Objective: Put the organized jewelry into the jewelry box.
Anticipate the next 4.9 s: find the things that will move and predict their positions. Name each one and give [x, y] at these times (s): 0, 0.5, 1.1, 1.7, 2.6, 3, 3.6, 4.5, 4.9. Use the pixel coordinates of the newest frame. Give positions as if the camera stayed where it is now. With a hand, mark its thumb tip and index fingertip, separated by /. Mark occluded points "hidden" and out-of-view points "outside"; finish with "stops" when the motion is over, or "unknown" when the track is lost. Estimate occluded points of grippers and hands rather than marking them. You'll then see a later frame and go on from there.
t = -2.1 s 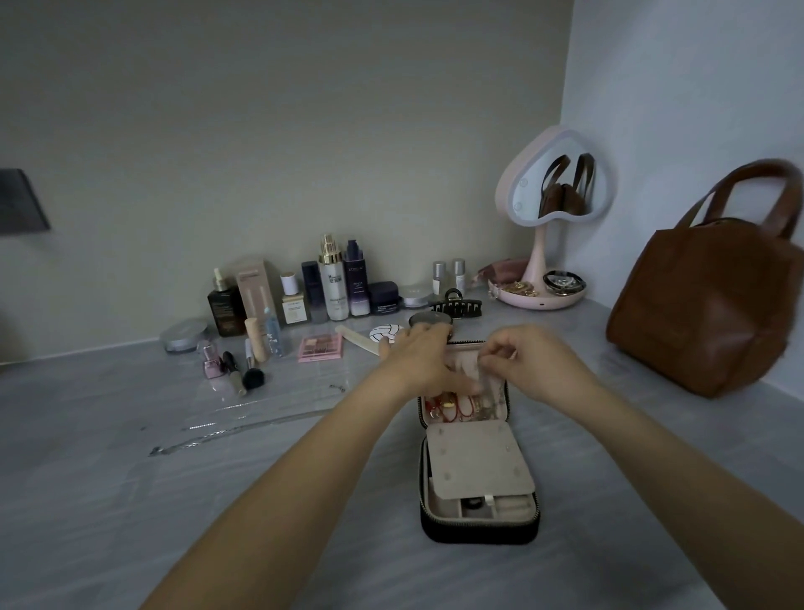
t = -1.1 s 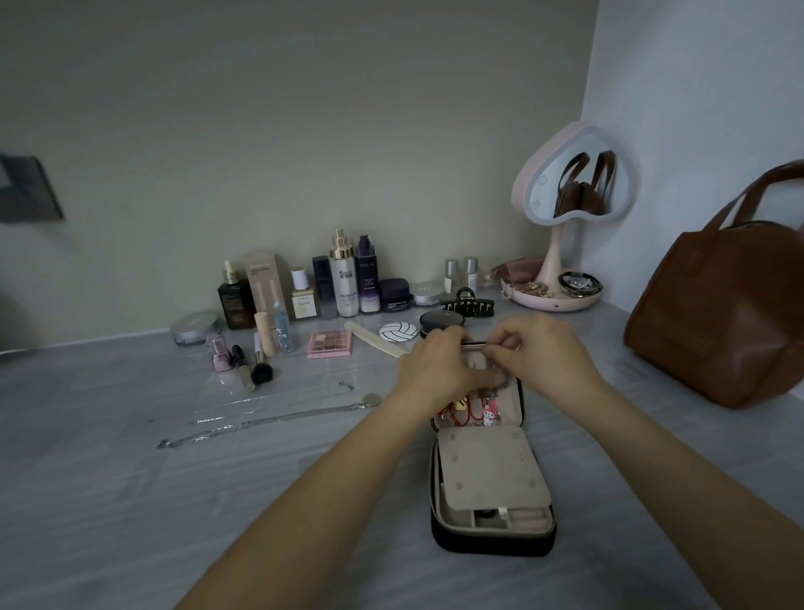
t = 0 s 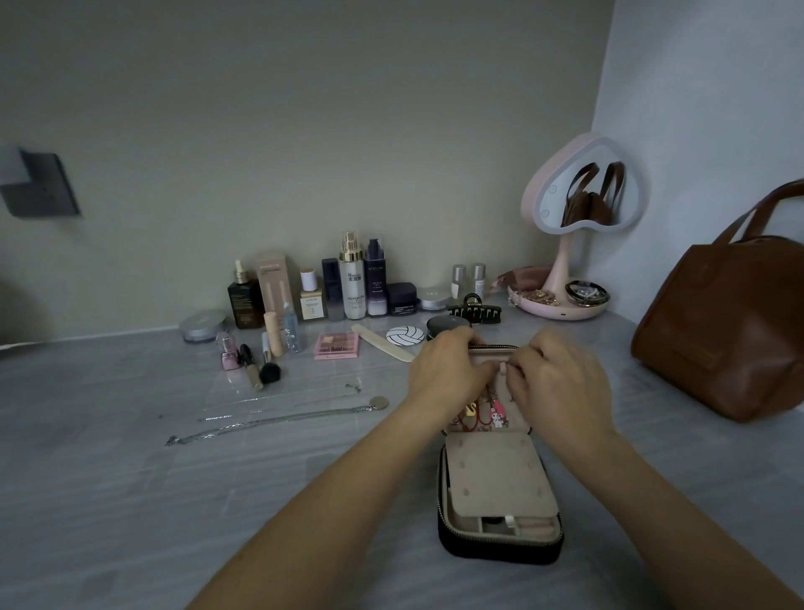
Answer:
silver necklaces with round pendant: [281, 419] [281, 419] [281, 419] [306, 416] [264, 423] [250, 435] [263, 435] [316, 397] [395, 355]
left hand: [495, 358]/[480, 337] [489, 363]/[455, 329] [382, 358]/[384, 360] [284, 410]/[278, 408] [271, 411]/[263, 422] [254, 409]/[262, 418] [272, 427]/[272, 429] [324, 330]/[337, 347] [396, 306]/[439, 338]
right hand: [517, 369]/[525, 371] [516, 360]/[529, 340] [520, 352]/[521, 357] [421, 331]/[424, 321] [281, 442]/[268, 406] [294, 424]/[279, 416] [287, 427]/[288, 436] [320, 330]/[320, 346] [401, 288]/[397, 299]

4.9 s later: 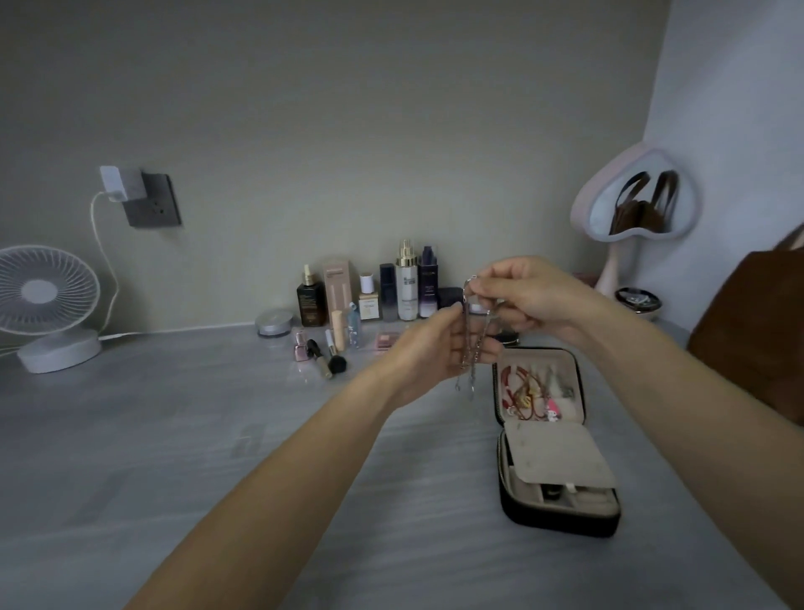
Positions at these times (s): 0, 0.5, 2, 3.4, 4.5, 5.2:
silver necklaces with round pendant: [474, 340] [549, 342] [538, 374] [538, 386] stops
left hand: [464, 303]/[502, 331] [528, 345]/[538, 363] [552, 384]/[515, 334] [526, 354]/[521, 338] [524, 365]/[508, 332] [530, 364]/[513, 329]
right hand: [469, 287]/[466, 296] [555, 321]/[563, 326] [534, 358]/[528, 363] [546, 354]/[552, 362] [547, 354]/[558, 365] [534, 345]/[547, 351]

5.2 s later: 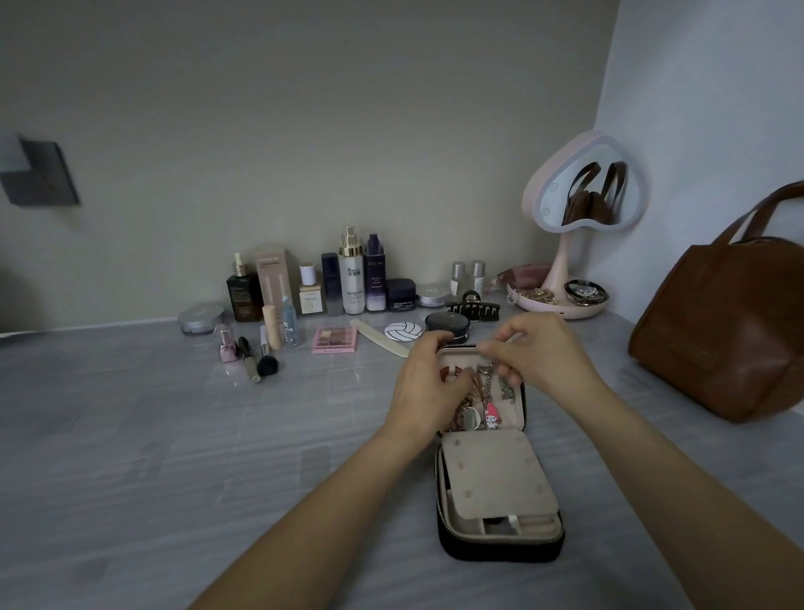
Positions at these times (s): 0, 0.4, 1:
left hand: [471, 365]/[455, 326] [471, 362]/[456, 332] [467, 356]/[455, 348]
right hand: [476, 344]/[489, 351] [479, 358]/[487, 371] [481, 351]/[496, 371]

